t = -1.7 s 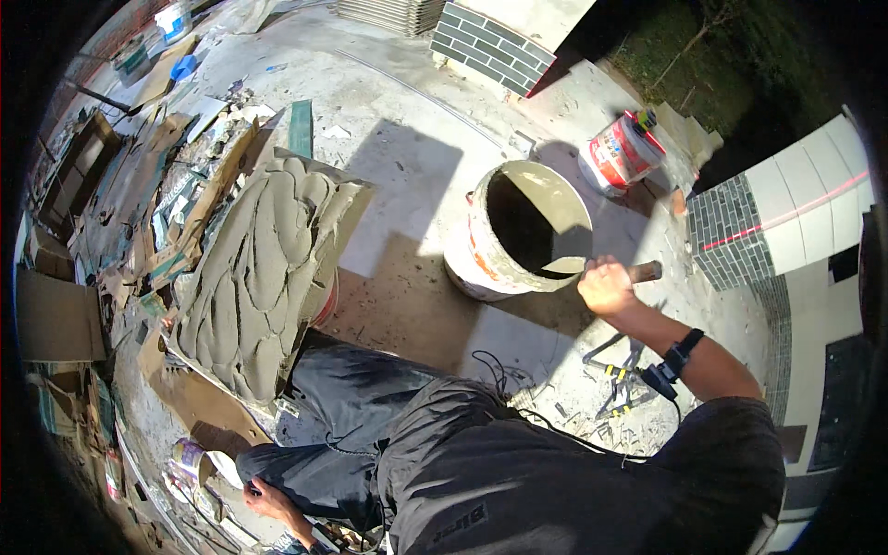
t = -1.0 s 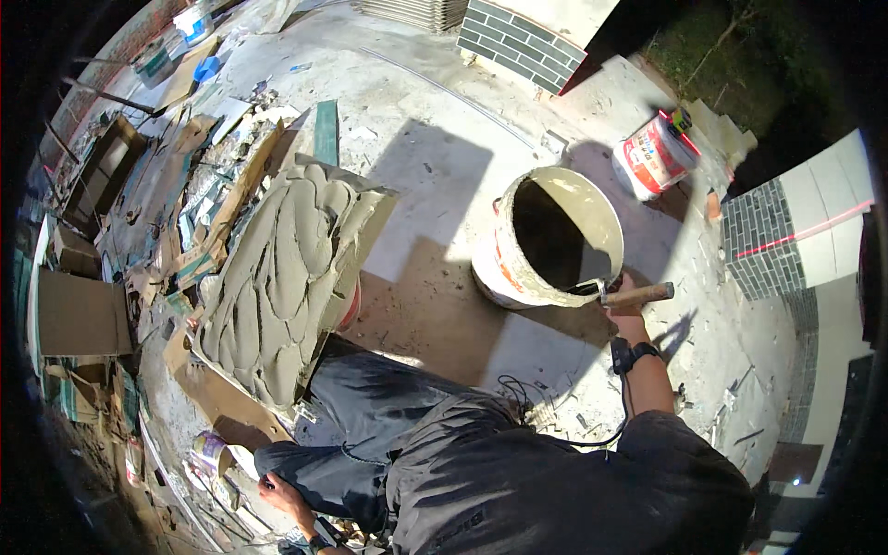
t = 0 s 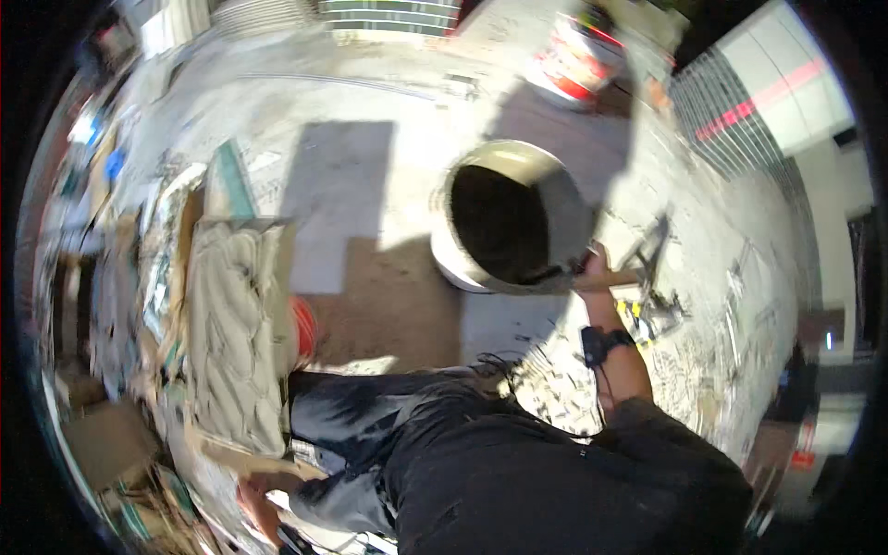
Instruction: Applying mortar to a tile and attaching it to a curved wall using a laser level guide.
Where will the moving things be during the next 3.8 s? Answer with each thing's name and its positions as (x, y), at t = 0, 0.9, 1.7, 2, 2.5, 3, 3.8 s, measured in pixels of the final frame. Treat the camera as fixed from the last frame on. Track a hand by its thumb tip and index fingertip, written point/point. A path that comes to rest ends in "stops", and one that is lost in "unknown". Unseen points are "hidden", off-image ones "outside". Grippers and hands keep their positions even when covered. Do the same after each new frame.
large dark brick-pattern tile with mortar on its back: (240, 333) (243, 332) (191, 392) hidden hidden outside outside
left hand: (240, 478)/(247, 475) (232, 459)/(242, 441) (124, 516)/(134, 486) unknown
right hand: (597, 242)/(576, 242) (248, 196)/(263, 196) (273, 174)/(285, 196) outside unknown

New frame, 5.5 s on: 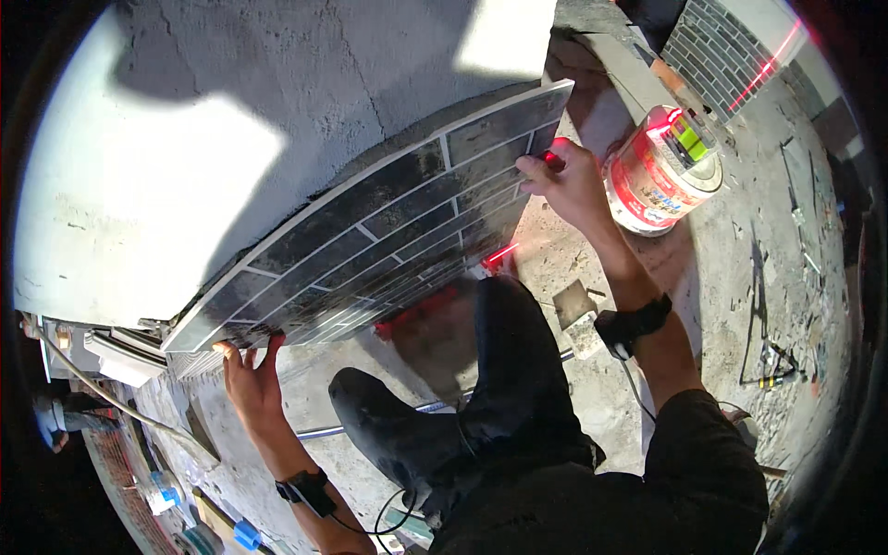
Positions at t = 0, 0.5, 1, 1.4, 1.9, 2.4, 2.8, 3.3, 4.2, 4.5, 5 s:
large dark brick-pattern tile with mortar on its back: (388, 239) (372, 243) (356, 258) (384, 226) (409, 219) (396, 224) (388, 225) (391, 214) (370, 230) stops
left hand: (221, 343)/(229, 328) (263, 329)/(288, 316) (254, 333)/(246, 339) (207, 334)/(212, 342) (202, 344)/(203, 348) (198, 332)/(187, 345) (239, 317)/(214, 325) (258, 300)/(213, 330) (303, 332)/(283, 334) (296, 335)/(290, 336) (299, 338)/(294, 336)
right hand: (519, 161)/(536, 167) (537, 171)/(554, 166) (518, 168)/(530, 168) (470, 170)/(484, 173) (462, 175)/(476, 179) (434, 191)/(450, 177) (431, 209)/(442, 189) (431, 220)/(442, 192) (465, 242)/(513, 208) (471, 247)/(509, 210) (475, 247)/(509, 208)

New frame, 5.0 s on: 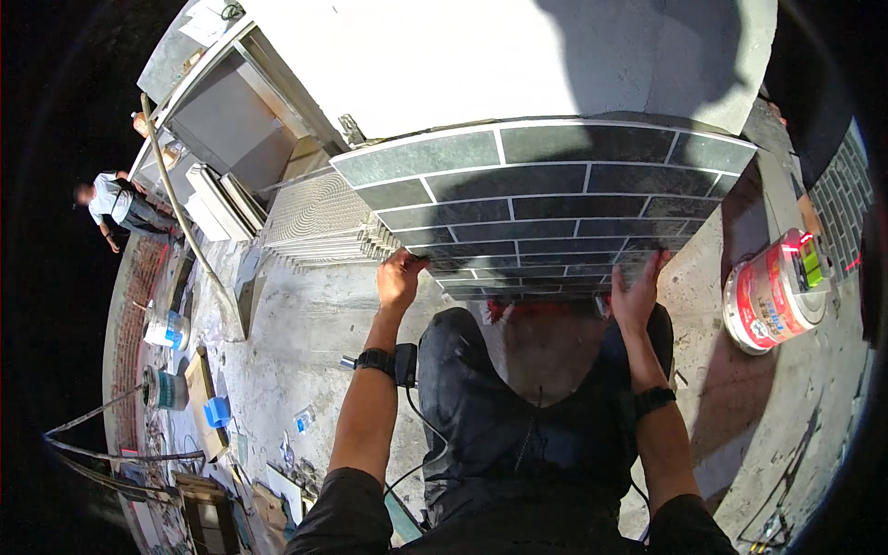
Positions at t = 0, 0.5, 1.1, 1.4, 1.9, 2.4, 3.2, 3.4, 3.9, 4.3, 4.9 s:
large dark brick-pattern tile with mortar on its back: (541, 205) (541, 203) (541, 205) (540, 204) (550, 203) (554, 205) (558, 216) (556, 217) (541, 218) (544, 221) (546, 232)
right hand: (617, 268)/(659, 249) (622, 270)/(659, 249) (624, 280)/(657, 253) (623, 281)/(654, 254) (670, 271)/(676, 263) (671, 254)/(677, 258) (674, 258)/(678, 263) (673, 259)/(677, 262) (672, 257)/(682, 264) (675, 262)/(681, 261) (602, 290)/(613, 299)

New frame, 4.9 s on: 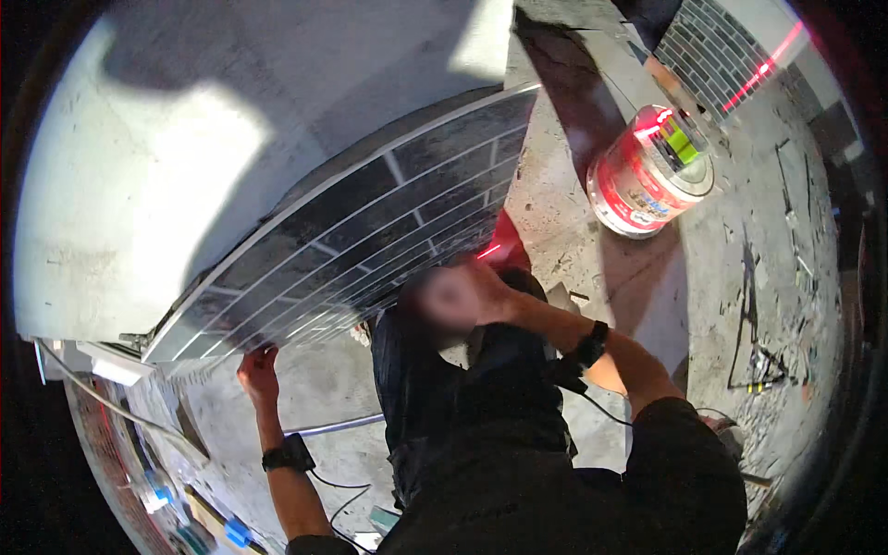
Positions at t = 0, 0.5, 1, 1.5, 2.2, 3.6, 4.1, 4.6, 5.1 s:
large dark brick-pattern tile with mortar on its back: (368, 243) (355, 248) (341, 234) (348, 239) (321, 271) (322, 267) (322, 263) (329, 262) (342, 251)
left hand: (267, 348)/(263, 344) (266, 353)/(263, 350) (254, 349)/(262, 356) (276, 292)/(276, 305) (266, 325)/(267, 331) (257, 307)/(263, 323) (257, 304)/(265, 327) (256, 303)/(265, 327) (262, 297)/(264, 320)
right hand: (429, 299)/(446, 299) (384, 295)/(404, 294) (360, 278)/(375, 274) (342, 317)/(359, 310) (294, 331)/(307, 314) (335, 420)/(343, 408) (334, 360)/(339, 356) (342, 305)/(354, 303) (346, 304)/(353, 300)

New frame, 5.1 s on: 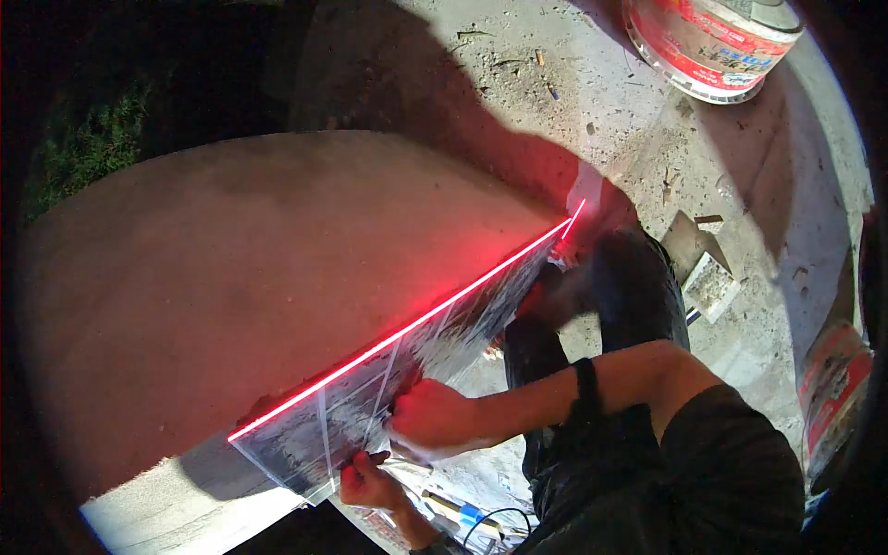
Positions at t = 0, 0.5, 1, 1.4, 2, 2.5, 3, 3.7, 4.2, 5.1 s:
large dark brick-pattern tile with mortar on its back: (395, 372) (383, 397) (365, 431) (375, 413) (392, 380) (395, 380) (395, 376) (437, 320) (422, 350) (433, 324)
left hand: (354, 451)/(369, 457) (390, 423)/(391, 431) (364, 450)/(340, 467) (359, 446)/(336, 460) (368, 435)/(338, 444) (422, 414)/(404, 424) (422, 408)/(400, 410) (422, 410)/(408, 411) (418, 413)/(408, 414) (417, 415)/(413, 417)
right hand: (407, 444)/(415, 431) (418, 409)/(435, 404) (363, 394)/(358, 384) (373, 369)/(374, 357) (345, 369)/(356, 358) (351, 366)/(359, 353) (351, 367)/(360, 355) (463, 399)/(487, 403) (417, 411)/(433, 407) (539, 226)/(552, 203)

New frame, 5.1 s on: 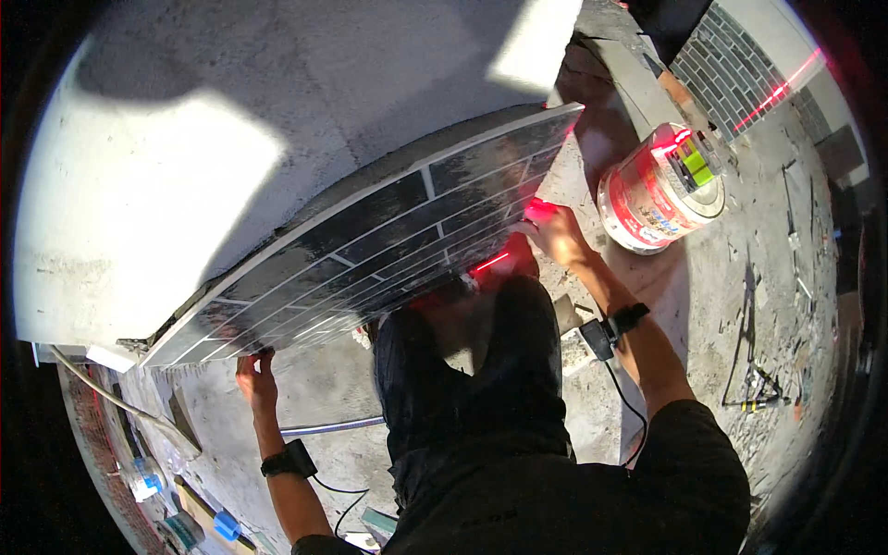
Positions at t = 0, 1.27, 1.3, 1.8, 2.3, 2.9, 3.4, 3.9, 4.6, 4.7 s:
large dark brick-pattern tile with mortar on its back: (382, 253) (349, 246) (349, 246) (355, 245) (366, 251) (361, 235) stops
left hand: (269, 353)/(264, 353) (258, 354)/(255, 355) (258, 354)/(255, 356) (257, 354)/(258, 352) (265, 353)/(262, 354) (258, 367)/(265, 371) (345, 426)/(337, 419) (389, 420)/(387, 420) (399, 391)/(395, 388) (409, 386)/(405, 378)
right hand: (514, 228)/(529, 220) (503, 231)/(512, 225) (503, 231)/(511, 225) (507, 229)/(512, 219) (505, 238)/(510, 224) (556, 238)/(570, 247) (564, 355)/(569, 353) (565, 346)/(566, 347) (571, 306)/(572, 311) (533, 318)/(533, 322)

